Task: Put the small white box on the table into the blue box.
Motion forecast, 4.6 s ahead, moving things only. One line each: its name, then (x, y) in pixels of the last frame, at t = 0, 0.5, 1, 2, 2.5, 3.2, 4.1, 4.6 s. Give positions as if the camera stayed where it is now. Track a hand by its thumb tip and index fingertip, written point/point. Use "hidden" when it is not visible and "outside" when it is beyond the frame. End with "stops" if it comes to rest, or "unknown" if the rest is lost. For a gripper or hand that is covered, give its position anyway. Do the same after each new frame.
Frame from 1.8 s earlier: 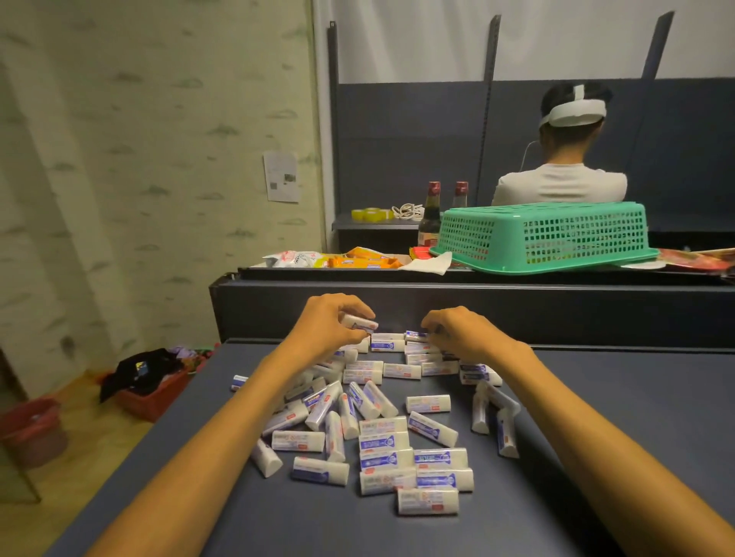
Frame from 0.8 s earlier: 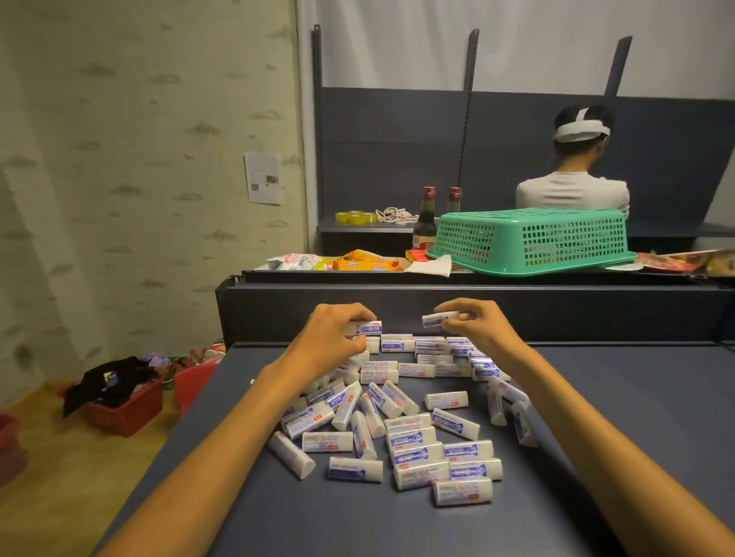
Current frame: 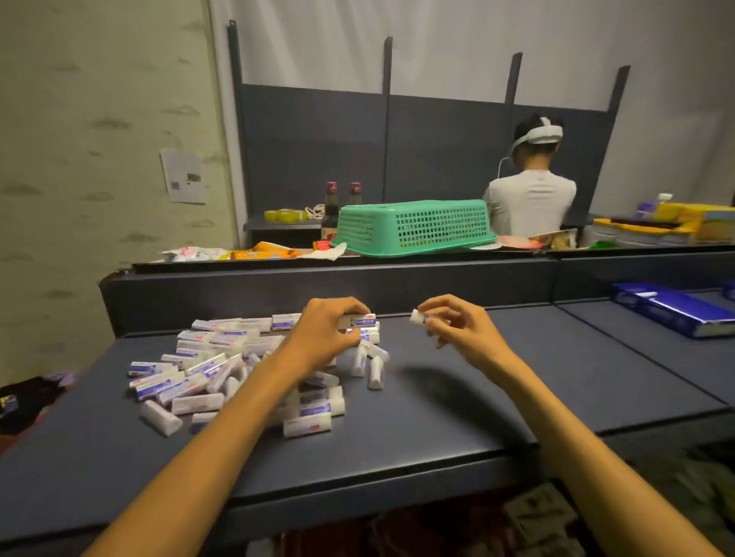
small white box with blue label: (359, 322) (616, 356) outside (733, 292) (677, 283) (668, 286) (670, 292) (689, 279)
small white box with blue label: (420, 317) (676, 379) outside outside (676, 284) (653, 299) (652, 299) (659, 299)
left hand: (358, 331)/(368, 312) (589, 365)/(608, 350) (723, 348)/outside (711, 302)/(707, 286) (659, 293)/(657, 281) (655, 297)/(650, 285) (655, 300)/(650, 289) (673, 284)/(669, 274)
right hand: (426, 321)/(420, 313) (675, 398)/(671, 374) outside outside (678, 289)/(671, 282) (657, 302)/(648, 293) (650, 293)/(647, 292) (671, 289)/(657, 270)

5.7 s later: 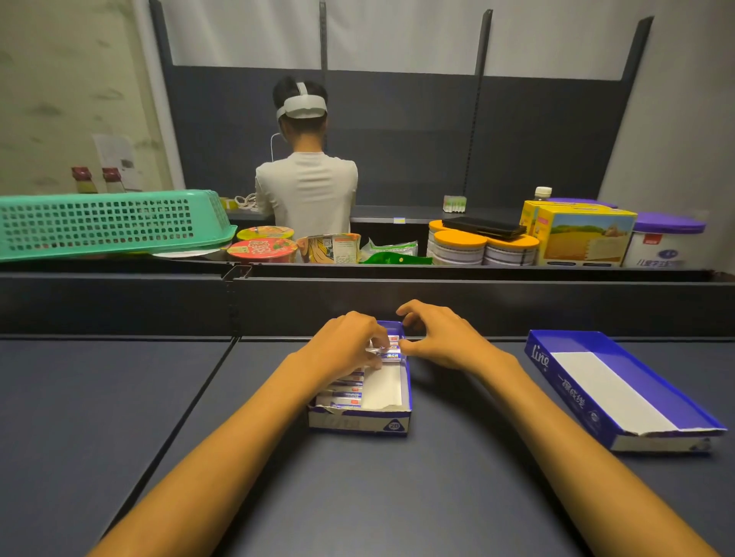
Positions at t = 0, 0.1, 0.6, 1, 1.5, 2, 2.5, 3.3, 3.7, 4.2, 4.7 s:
left hand: (385, 359)/(390, 343) (385, 355)/(390, 343) (384, 355)/(384, 345) (371, 338)/(369, 318) (274, 357)/(271, 325) outside outside outside outside outside outside
right hand: (389, 345)/(395, 311) (388, 345)/(394, 311) (390, 346)/(396, 312) (395, 337)/(401, 305) (360, 350)/(360, 312) (98, 442)/(107, 379) outside outside outside outside outside

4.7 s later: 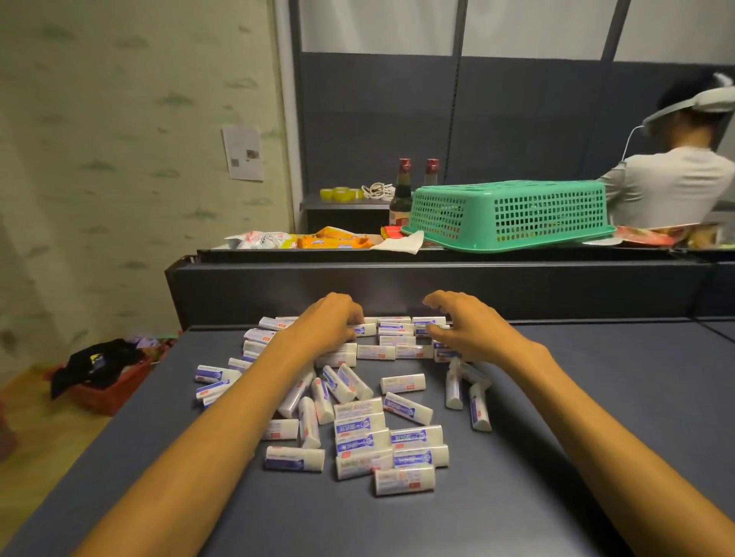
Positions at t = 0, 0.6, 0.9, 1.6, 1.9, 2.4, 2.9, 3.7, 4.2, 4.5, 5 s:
small white box with blue label: (362, 330) (359, 308) (342, 319) (340, 320) (341, 315) (351, 317) (349, 326) (507, 354) outside outside outside
small white box with blue label: (428, 325) (429, 326) (419, 324) (396, 322) (413, 311) (432, 316) (425, 320) (663, 390) outside outside outside
left hand: (354, 331)/(361, 322) (359, 325)/(359, 306) (353, 325)/(355, 310) (339, 332)/(350, 303) (343, 326)/(351, 302) (351, 325)/(363, 303) (347, 332)/(361, 309) (505, 368)/(518, 344) outside outside outside
right hand: (426, 325)/(422, 296) (421, 329)/(410, 314) (416, 326)/(399, 320) (406, 321)/(403, 316) (412, 302)/(409, 288) (421, 302)/(415, 287) (413, 327)/(410, 310) (618, 388)/(605, 365) outside outside outside

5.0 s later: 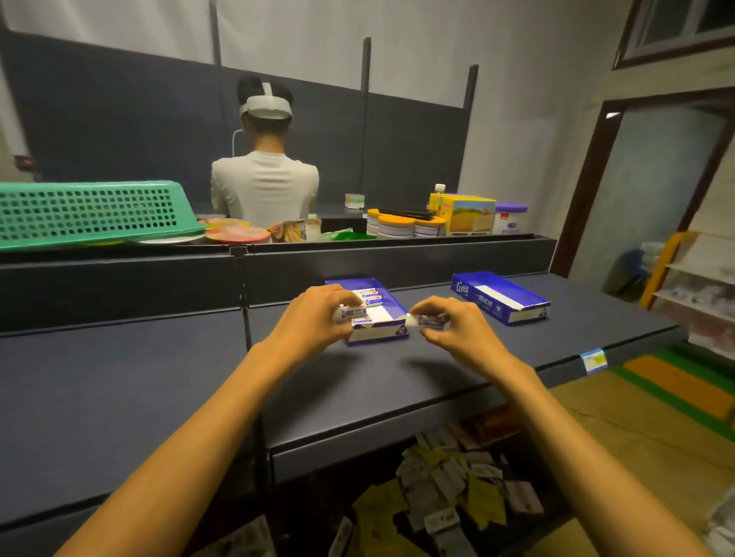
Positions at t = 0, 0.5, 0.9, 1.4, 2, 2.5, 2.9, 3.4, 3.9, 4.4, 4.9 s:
small white box with blue label: (350, 312) (354, 290) (349, 290) (346, 291) (348, 290) (347, 290) (350, 289) (380, 294) (378, 292) (380, 293) (380, 306)
small white box with blue label: (425, 322) (403, 287) (379, 288) (370, 300) (371, 303) (372, 305) (377, 304) stops
left hand: (355, 324)/(359, 299) (355, 302)/(358, 282) (353, 300)/(350, 281) (349, 298)/(348, 279) (350, 297)/(349, 279) (350, 298)/(349, 280) (351, 298)/(351, 280) (381, 302)/(384, 292) (375, 297)/(375, 287) (383, 302)/(380, 288) (378, 309)/(379, 299)
right hand: (419, 331)/(411, 313) (399, 295)/(391, 281) (376, 297)/(367, 286) (371, 305)/(360, 297) (370, 308)/(360, 299) (370, 302)/(363, 300) (376, 284)/(369, 269) (382, 291)/(378, 265) (382, 293)/(377, 272) stops

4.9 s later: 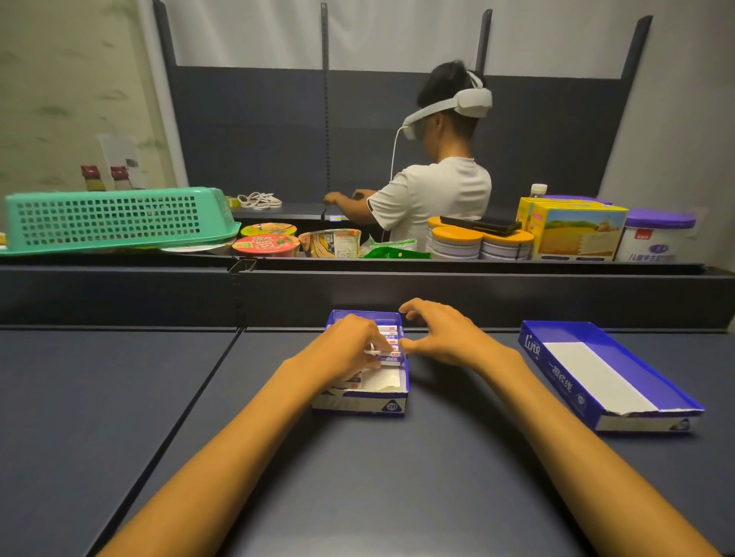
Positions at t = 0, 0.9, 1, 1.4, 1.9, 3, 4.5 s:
left hand: (383, 362)/(392, 346) (380, 353)/(382, 347) (379, 353)/(382, 348) (372, 353)/(378, 345) (372, 350)/(381, 340) outside outside
right hand: (391, 345)/(398, 308) (389, 345)/(395, 311) (390, 345)/(395, 311) (390, 345)/(394, 310) (391, 344)/(394, 312) outside outside

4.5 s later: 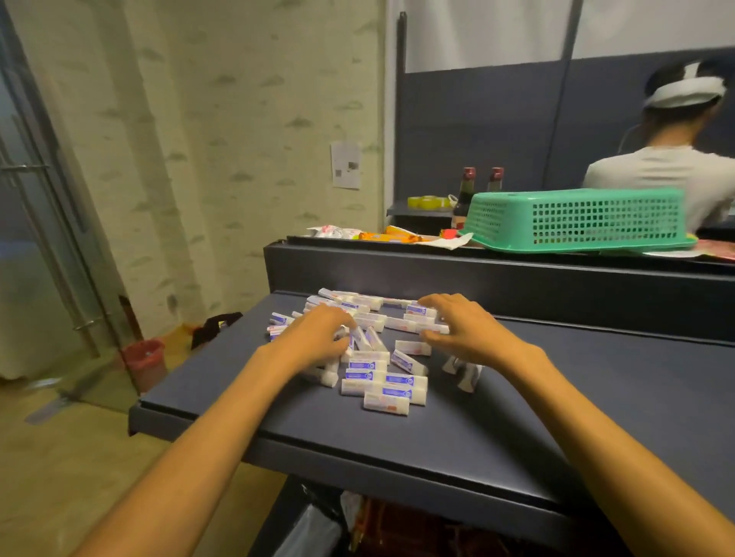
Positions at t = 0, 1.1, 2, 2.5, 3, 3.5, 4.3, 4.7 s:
small white box with blue label: (342, 334) (339, 314) (319, 305) (327, 301) (345, 299) (360, 308) (679, 406) outside
small white box with blue label: (361, 340) (361, 340) (362, 327) (378, 308) (396, 306) (417, 313) outside outside
left hand: (347, 338)/(357, 329) (347, 327)/(359, 312) (311, 311)/(321, 299) (329, 312)/(330, 295) (345, 312)/(346, 293) (362, 320)/(361, 302) (667, 430)/(676, 400) outside
right hand: (419, 331)/(416, 299) (408, 328)/(413, 301) (347, 336)/(358, 323) (375, 323)/(370, 297) (393, 315)/(388, 294) (408, 323)/(409, 296) outside outside

